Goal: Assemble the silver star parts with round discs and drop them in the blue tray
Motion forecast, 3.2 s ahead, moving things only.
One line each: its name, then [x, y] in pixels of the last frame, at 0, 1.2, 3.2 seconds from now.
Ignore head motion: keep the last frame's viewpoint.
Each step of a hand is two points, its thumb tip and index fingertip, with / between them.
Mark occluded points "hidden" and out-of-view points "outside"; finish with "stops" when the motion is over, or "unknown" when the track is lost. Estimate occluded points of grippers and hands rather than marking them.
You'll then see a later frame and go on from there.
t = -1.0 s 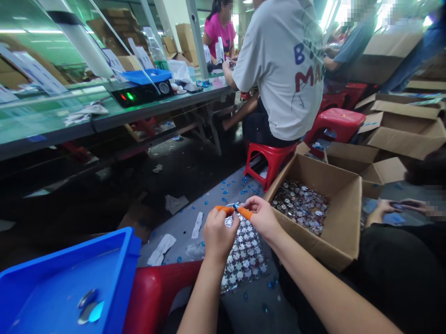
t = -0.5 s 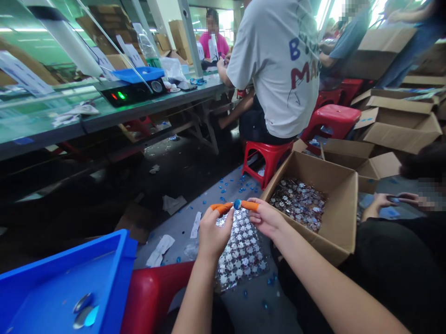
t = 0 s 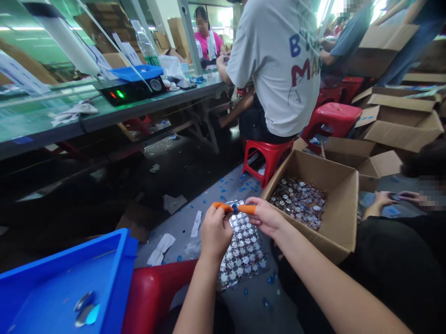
right hand: [241, 210]/[247, 204] [240, 220]/[239, 225] [245, 204]/[257, 203]

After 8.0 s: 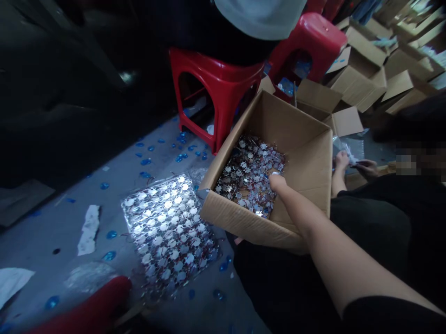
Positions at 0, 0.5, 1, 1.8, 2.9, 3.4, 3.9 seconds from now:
silver star part: [275, 173] [261, 162] hidden hidden hidden hidden hidden
right hand: [267, 184]/[270, 180] [265, 159]/[267, 164] unknown

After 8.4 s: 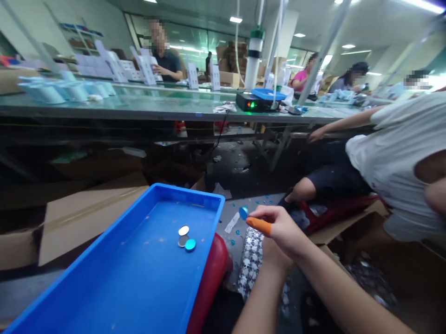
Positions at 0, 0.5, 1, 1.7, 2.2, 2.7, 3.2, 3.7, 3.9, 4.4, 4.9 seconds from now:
round metal disc with blue film: [243, 213] [297, 222] [290, 226] [285, 225] [287, 223] [287, 223] [286, 223] [287, 221] stops
right hand: [248, 224]/[248, 220] [319, 230]/[316, 228] [323, 234]/[318, 230] [320, 235]/[314, 231] [321, 235]/[316, 230] [321, 232]/[319, 229] [323, 232]/[318, 230] [324, 230]/[320, 228] [326, 231]/[321, 228] [325, 232]/[320, 230] [326, 231]/[323, 227]

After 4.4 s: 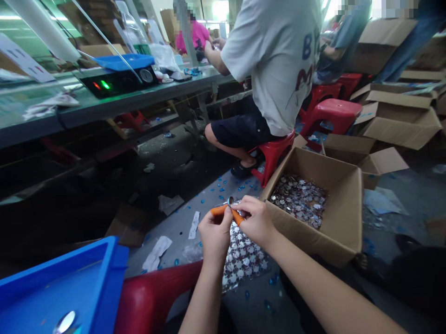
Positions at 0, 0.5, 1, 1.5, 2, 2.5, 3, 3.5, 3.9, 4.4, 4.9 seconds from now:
round metal disc with blue film: [230, 201] [231, 199] [231, 201] [229, 202] [231, 205] [231, 203] [232, 203] [235, 198] [232, 202] [232, 204] [240, 203]
right hand: [235, 210]/[229, 212] [235, 209]/[231, 207] [235, 211]/[228, 211] [233, 212]/[229, 209] [234, 210]/[231, 212] [235, 210]/[233, 212] [235, 210]/[234, 210] [236, 200]/[236, 203] [232, 205]/[234, 206] [234, 207]/[236, 208] [242, 204]/[244, 204]

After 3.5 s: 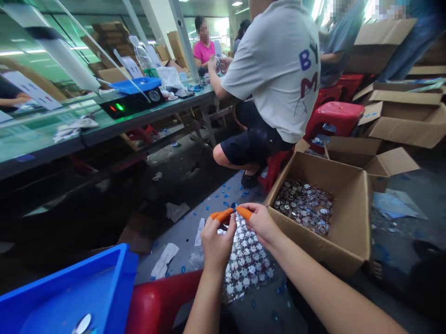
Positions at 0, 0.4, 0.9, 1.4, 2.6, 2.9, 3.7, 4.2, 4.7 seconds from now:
left hand: [234, 217]/[232, 211] [232, 219]/[231, 217] [232, 220]/[231, 216] [237, 217]/[236, 212] [227, 218]/[230, 216] [225, 218]/[227, 215] [235, 214]/[234, 212] [231, 216]/[232, 215] [228, 212]/[228, 212]
right hand: [235, 208]/[236, 211] [232, 213]/[234, 213] [234, 215]/[236, 215] [242, 211]/[244, 212] [237, 210]/[242, 214] [229, 219]/[231, 218] [238, 212]/[242, 214] [238, 217]/[242, 218] [239, 215]/[244, 217]

